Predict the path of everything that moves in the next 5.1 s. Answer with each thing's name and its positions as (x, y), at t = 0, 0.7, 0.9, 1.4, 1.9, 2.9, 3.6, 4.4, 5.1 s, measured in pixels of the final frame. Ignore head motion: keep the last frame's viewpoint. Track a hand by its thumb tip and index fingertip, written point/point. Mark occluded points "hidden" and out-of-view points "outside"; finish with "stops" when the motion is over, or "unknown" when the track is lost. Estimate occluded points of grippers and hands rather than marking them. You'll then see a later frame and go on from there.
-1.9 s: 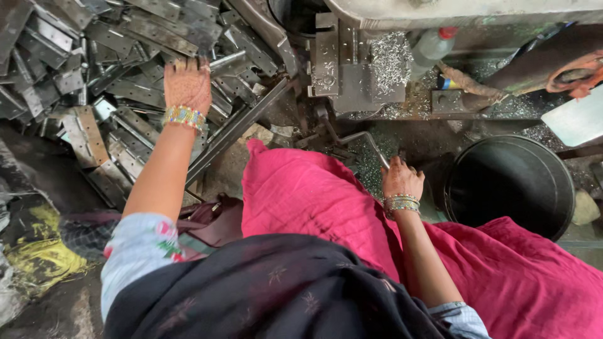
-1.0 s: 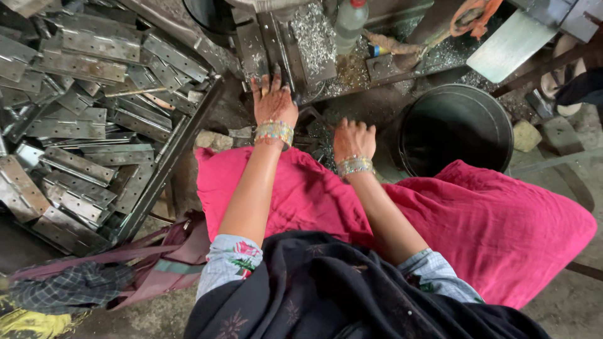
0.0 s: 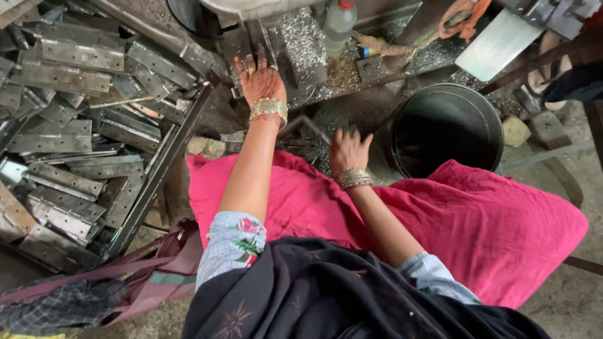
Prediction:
steel hinge: (259, 47) (254, 40) (256, 42) (259, 63) (276, 65) (266, 70) (269, 68) (267, 55) (257, 53)
left hand: (272, 74)/(269, 72) (261, 64)/(258, 60) (262, 60)/(255, 58) (271, 95)/(260, 84) (282, 76)/(275, 65) (277, 95)/(273, 91) (276, 85)/(269, 81) (277, 86)/(269, 83) (269, 71)/(267, 71)

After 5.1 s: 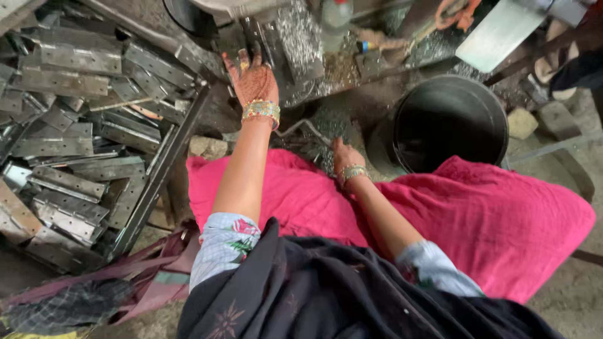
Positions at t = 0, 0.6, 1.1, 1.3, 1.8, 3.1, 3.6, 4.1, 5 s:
steel hinge: hidden hidden hidden hidden (216, 98) (262, 68) (263, 68) (259, 58) (253, 40)
left hand: (267, 67)/(265, 67) (247, 71)/(242, 55) (160, 80)/(162, 66) (164, 64)/(167, 60) (192, 111)/(193, 95) (275, 93)/(274, 86) (274, 96)/(272, 88) (272, 81)/(266, 73) (257, 53)/(253, 54)

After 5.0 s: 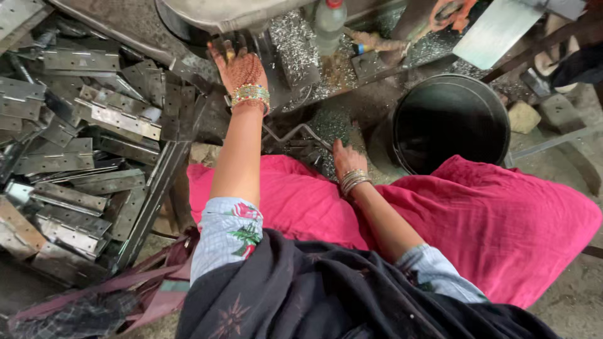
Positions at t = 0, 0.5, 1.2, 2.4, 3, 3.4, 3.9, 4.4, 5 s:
bent metal lever handle: (303, 126) (296, 120) (301, 111) (306, 119) (303, 119) (307, 127) (307, 126) (308, 120) (309, 120)
steel hinge: (247, 45) (261, 71) (268, 55) (259, 68) (259, 57) (257, 61) (252, 47) hidden hidden
left hand: (251, 58)/(247, 59) (278, 97)/(263, 82) (273, 76)/(269, 74) (269, 100)/(267, 97) (272, 78)/(267, 75) (270, 80)/(267, 76) (263, 60)/(257, 55) (251, 103)/(243, 86) (159, 100)/(156, 91)

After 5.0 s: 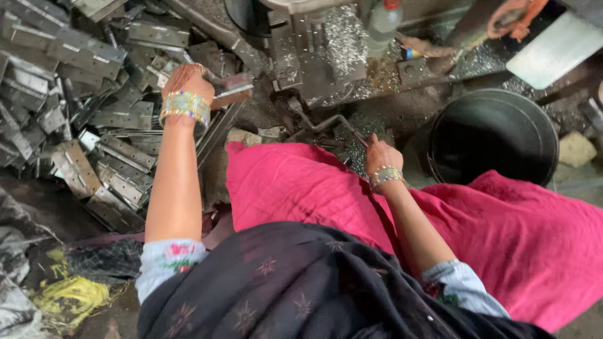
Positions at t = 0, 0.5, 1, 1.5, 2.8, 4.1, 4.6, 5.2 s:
steel hinge: (229, 90) (312, 77) (300, 63) (301, 56) (314, 86) (302, 66) (299, 55) (293, 46)
left hand: (205, 79)/(203, 72) (323, 109)/(313, 103) (306, 90)/(305, 84) (306, 84)/(304, 81) (308, 95)/(304, 87) (304, 91)/(302, 87) (307, 76)/(302, 73) (301, 67)/(298, 56)
right hand: (373, 144)/(373, 143) (364, 138)/(367, 135) (366, 143)/(368, 142) (366, 151)/(369, 147) (359, 137)/(361, 135) (363, 146)/(364, 142) (362, 146)/(365, 142) (362, 151)/(366, 148)

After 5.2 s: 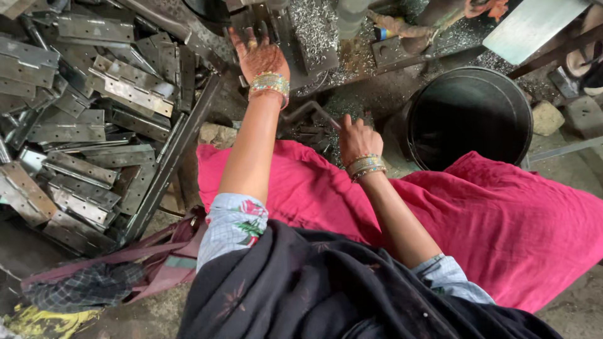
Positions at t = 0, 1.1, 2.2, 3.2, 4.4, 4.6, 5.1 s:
bent metal lever handle: (312, 104) (321, 112) (321, 106) (313, 101) (321, 111) (316, 102) (317, 106)
shiny steel hinge: (132, 86) (132, 86) (264, 72) (279, 50) (275, 47) (270, 36) (268, 28)
left hand: (273, 53)/(268, 40) (195, 104)/(182, 88) (241, 72)/(243, 56) (288, 82)/(285, 78) (284, 69)/(279, 68) (284, 65)/(281, 60) (278, 47)/(273, 39)
right hand: (346, 136)/(350, 133) (357, 141)/(358, 137) (351, 138)/(355, 132) (346, 131)/(351, 126) (352, 134)/(352, 128) stops

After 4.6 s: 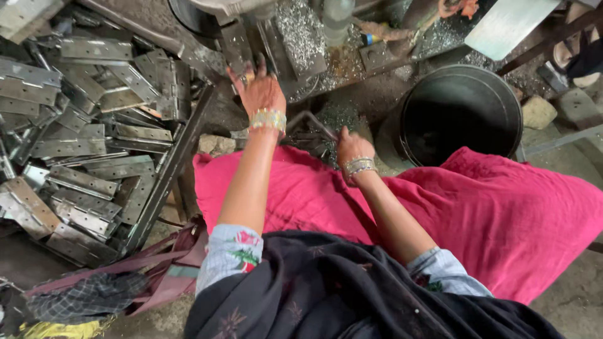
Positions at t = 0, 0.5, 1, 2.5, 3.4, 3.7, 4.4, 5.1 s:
shiny steel hinge: (258, 52) (256, 45) (255, 38) (266, 47) (253, 63) (255, 57) (257, 47) (249, 41)
left hand: (273, 79)/(270, 75) (266, 63)/(261, 55) (261, 62)/(256, 57) (271, 68)/(266, 55) (271, 96)/(267, 86) (268, 84)/(265, 80) (272, 73)/(269, 69) (263, 58)/(257, 57)
right hand: (344, 144)/(346, 135) (345, 147)/(346, 143) (340, 145)/(342, 138) (333, 131)/(337, 126) (342, 143)/(342, 136) (339, 142)/(341, 137) (345, 148)/(344, 143) (342, 141)/(344, 138)

